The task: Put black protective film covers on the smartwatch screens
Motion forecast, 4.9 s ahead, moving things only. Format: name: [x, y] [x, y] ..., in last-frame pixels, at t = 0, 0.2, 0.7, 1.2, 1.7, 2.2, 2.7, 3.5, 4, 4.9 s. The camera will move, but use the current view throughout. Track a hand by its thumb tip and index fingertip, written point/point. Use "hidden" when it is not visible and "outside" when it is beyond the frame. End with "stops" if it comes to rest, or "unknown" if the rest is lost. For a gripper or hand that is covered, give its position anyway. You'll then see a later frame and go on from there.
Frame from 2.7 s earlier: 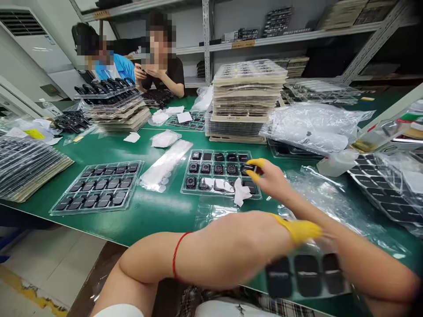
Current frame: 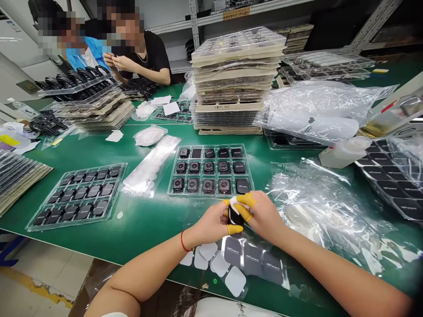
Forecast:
black smartwatch body: [235, 215] [223, 195] [217, 193] [228, 207] [222, 201] [235, 212] [235, 213] [239, 212] [206, 153] [200, 153]
clear backing sheet with film covers: [235, 261] [226, 239] [226, 233] [235, 246] [235, 247] [233, 260] [233, 260] [235, 267] [231, 248] [232, 249]
white wiping cloth: [234, 203] [258, 266] stops
black film cover with logo: hidden hidden hidden hidden [240, 204] [236, 213] [236, 213] [239, 212] [206, 153] [200, 153]
left hand: [243, 229]/[241, 208] [234, 207]/[225, 186] [226, 205]/[220, 184] [237, 220]/[230, 197] [233, 209]/[224, 191] [243, 224]/[238, 200] [243, 227]/[241, 203] [244, 229]/[243, 206] [232, 211]/[231, 195] [235, 214]/[240, 204]
right hand: [238, 206]/[234, 206] [243, 200]/[241, 185] [251, 197]/[246, 197] [241, 209]/[232, 205] [237, 210]/[233, 209] [239, 207]/[239, 207] [238, 208]/[238, 210] [231, 217]/[229, 197] [205, 147]/[205, 146] [187, 149]/[187, 147]

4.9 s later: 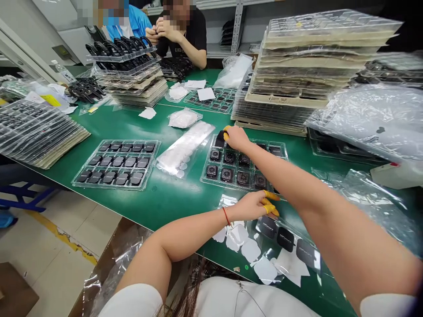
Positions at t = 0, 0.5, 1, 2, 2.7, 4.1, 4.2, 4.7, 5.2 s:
black smartwatch body: [221, 137] [269, 198] [277, 206] [276, 208] [280, 214] [265, 184] [256, 175] [265, 185] [262, 182]
clear backing sheet with film covers: [264, 242] [269, 244] [283, 263] [275, 257] [274, 256] [268, 228] [263, 224] [269, 225] [268, 228]
white wiping cloth: [291, 265] [291, 265] [291, 265] [299, 194] [308, 198] [330, 201] stops
black film cover with logo: hidden hidden [313, 304] [313, 278] [309, 278] [312, 221] [307, 205] [301, 202] [297, 202]
black film cover with logo: hidden hidden [284, 264] [288, 257] [286, 258] [289, 216] [285, 203] [288, 200] [285, 200]
black film cover with logo: hidden hidden [264, 236] [266, 240] [267, 241] [269, 212] [264, 202] stops
left hand: [272, 211]/[278, 202] [286, 210]/[273, 184] [292, 228]/[285, 201] [289, 228]/[282, 203] [294, 236]/[285, 212] [283, 198]/[267, 176] [276, 186]/[257, 166] [279, 199]/[268, 175] [280, 192]/[262, 172]
right hand: [225, 137]/[223, 136] [276, 198]/[269, 197] [326, 206]/[321, 203] [284, 211]/[274, 209] [289, 212]/[280, 211] [296, 197]/[292, 182] [297, 199]/[292, 182] [304, 193]/[290, 189] [305, 196]/[296, 194]

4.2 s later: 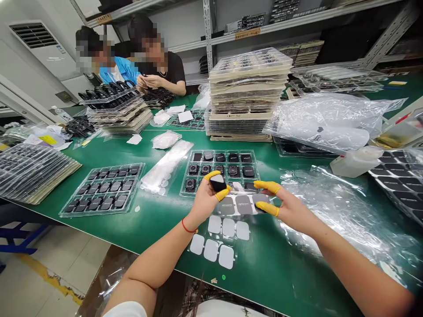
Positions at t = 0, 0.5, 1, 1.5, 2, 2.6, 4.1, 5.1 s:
black smartwatch body: [217, 183] [224, 191] [222, 188] [221, 188] [241, 208] [243, 212] [198, 150] [197, 157]
black smartwatch body: [194, 169] [194, 169] [194, 169] [194, 169] [194, 169] [194, 169] [194, 169] [225, 171]
clear backing sheet with film covers: [226, 227] [233, 228] [233, 231] [234, 231] [234, 245] [236, 248] [238, 247] [226, 235]
black film cover with logo: [260, 203] [261, 202] [259, 203] [259, 198] [248, 208] [244, 211] [198, 150] [197, 157]
black film cover with logo: [244, 204] [244, 201] [242, 202] [241, 196] [255, 232] [257, 232] [259, 226] [248, 208]
black film cover with logo: [227, 206] [226, 205] [226, 205] hidden hidden hidden [245, 222] [233, 203]
left hand: [232, 191]/[221, 175] [235, 202]/[228, 181] [233, 195]/[225, 179] [232, 191]/[226, 184] [251, 224]/[249, 201] [252, 226]/[250, 203] [249, 217]/[250, 198] [232, 190]/[232, 181]
right hand: [257, 200]/[254, 184] [258, 193]/[253, 191] [261, 196]/[260, 195] [266, 193]/[265, 194] [252, 201]/[252, 201] [248, 203]/[247, 205] [200, 147]/[201, 146] [220, 174]/[221, 169]

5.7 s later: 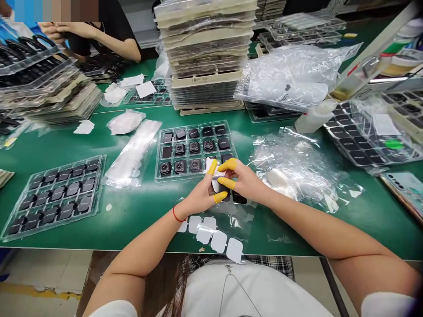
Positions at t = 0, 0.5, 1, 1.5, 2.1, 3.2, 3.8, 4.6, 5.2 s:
black smartwatch body: [220, 185] [217, 186] [213, 177] [212, 176] [215, 184] [206, 172] [212, 178] [217, 182] [217, 183]
clear backing sheet with film covers: [218, 220] [217, 221] [212, 214] [212, 214] [212, 220] [212, 206] [209, 213] [212, 215] [212, 215]
white wiping cloth: [211, 166] [211, 166] [223, 174] [245, 147] [212, 186] [222, 166] stops
black film cover with logo: [239, 195] [237, 199] [230, 192] [229, 193] [230, 204] [227, 178] [223, 177] [217, 182] [216, 183]
left hand: [228, 193]/[219, 164] [226, 198]/[224, 179] [222, 187]/[216, 168] [223, 187]/[217, 169] [225, 195]/[224, 176] [219, 181]/[210, 163] [221, 187]/[216, 168] [226, 193]/[222, 173] [226, 193]/[222, 174]
right hand: [222, 180]/[215, 178] [255, 148]/[254, 144] [225, 173]/[221, 173] [250, 151]/[244, 149] [218, 184]/[211, 186] [230, 168]/[228, 164] [226, 169]/[228, 170] [219, 175]/[220, 177] [220, 176]/[220, 177]

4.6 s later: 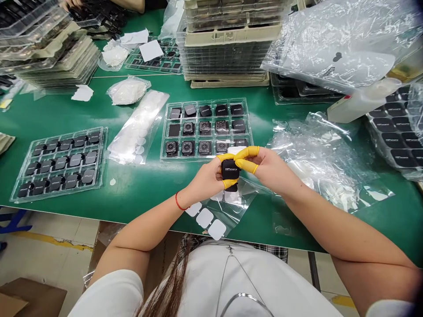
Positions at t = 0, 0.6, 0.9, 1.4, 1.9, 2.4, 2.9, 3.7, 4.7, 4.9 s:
black smartwatch body: [229, 169] [229, 170] [229, 170] [229, 170] [230, 168] [209, 127] [173, 129] stops
black smartwatch body: [189, 129] [189, 129] [189, 129] [189, 129] [189, 129] [189, 129] [184, 129] [215, 156] [226, 164] [224, 163]
clear backing sheet with film covers: [220, 203] [220, 203] [220, 203] [220, 203] [220, 203] [208, 198] [210, 202] [209, 202] [215, 203] [216, 199]
black film cover with logo: [231, 169] [230, 170] [230, 170] [230, 170] [230, 168] [209, 127] [173, 129] stops
black film cover with logo: [231, 187] [231, 187] [231, 187] [231, 187] [231, 187] [215, 167] hidden hidden [227, 182] [228, 183]
left hand: [238, 181]/[235, 159] [238, 182]/[235, 160] [237, 182]/[235, 160] [237, 182]/[235, 160] [237, 182]/[236, 161] [221, 161]/[216, 143] [221, 171]/[225, 160] [225, 165]/[226, 145] [236, 178]/[233, 156] [233, 176]/[232, 154]
right hand: [234, 161]/[234, 163] [234, 162]/[234, 164] [235, 163]/[234, 164] [235, 163]/[234, 164] [228, 171]/[225, 152] [198, 115]/[195, 118] [175, 124]/[178, 124] [226, 163]/[216, 157] [234, 153]/[230, 150] [231, 158]/[227, 159]

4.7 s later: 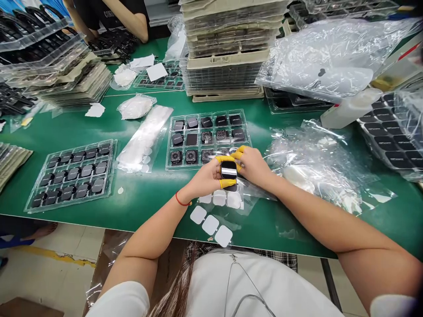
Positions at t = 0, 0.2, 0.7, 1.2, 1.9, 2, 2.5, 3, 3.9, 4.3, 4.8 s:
black smartwatch body: [229, 170] [227, 169] [230, 174] [221, 159] [231, 173] [231, 173] [231, 172] [215, 141] [192, 139] stops
black smartwatch body: [191, 157] [191, 157] [191, 157] [191, 157] [191, 157] [191, 157] [191, 157] [191, 157] [197, 151] [222, 169] [232, 174]
clear backing sheet with film covers: [219, 207] [220, 203] [221, 205] [227, 199] [223, 207] [223, 207] [223, 206] [220, 206] [222, 215] [224, 216] [230, 218]
white wiping cloth: [237, 157] [234, 164] [226, 164] [232, 169] [240, 174] stops
black film cover with logo: [230, 187] [231, 187] [232, 189] [229, 177] [234, 172] [233, 172] [232, 171] [216, 141] [192, 139] stops
left hand: [238, 182]/[235, 162] [235, 181]/[233, 161] [238, 185]/[237, 166] [231, 167]/[223, 151] [240, 184]/[236, 164] [239, 183]/[236, 163] [240, 183]/[235, 163] [230, 173]/[223, 156] [229, 179]/[235, 172] [237, 176]/[233, 157] [244, 185]/[236, 158]
right hand: [236, 160]/[232, 157] [233, 164]/[229, 165] [231, 167]/[226, 170] [231, 169]/[227, 168] [237, 165]/[235, 166] [236, 165]/[235, 167] [238, 163]/[234, 164] [212, 139]/[207, 138] [196, 155]/[195, 149] [231, 177]/[221, 172] [233, 174]/[227, 171]

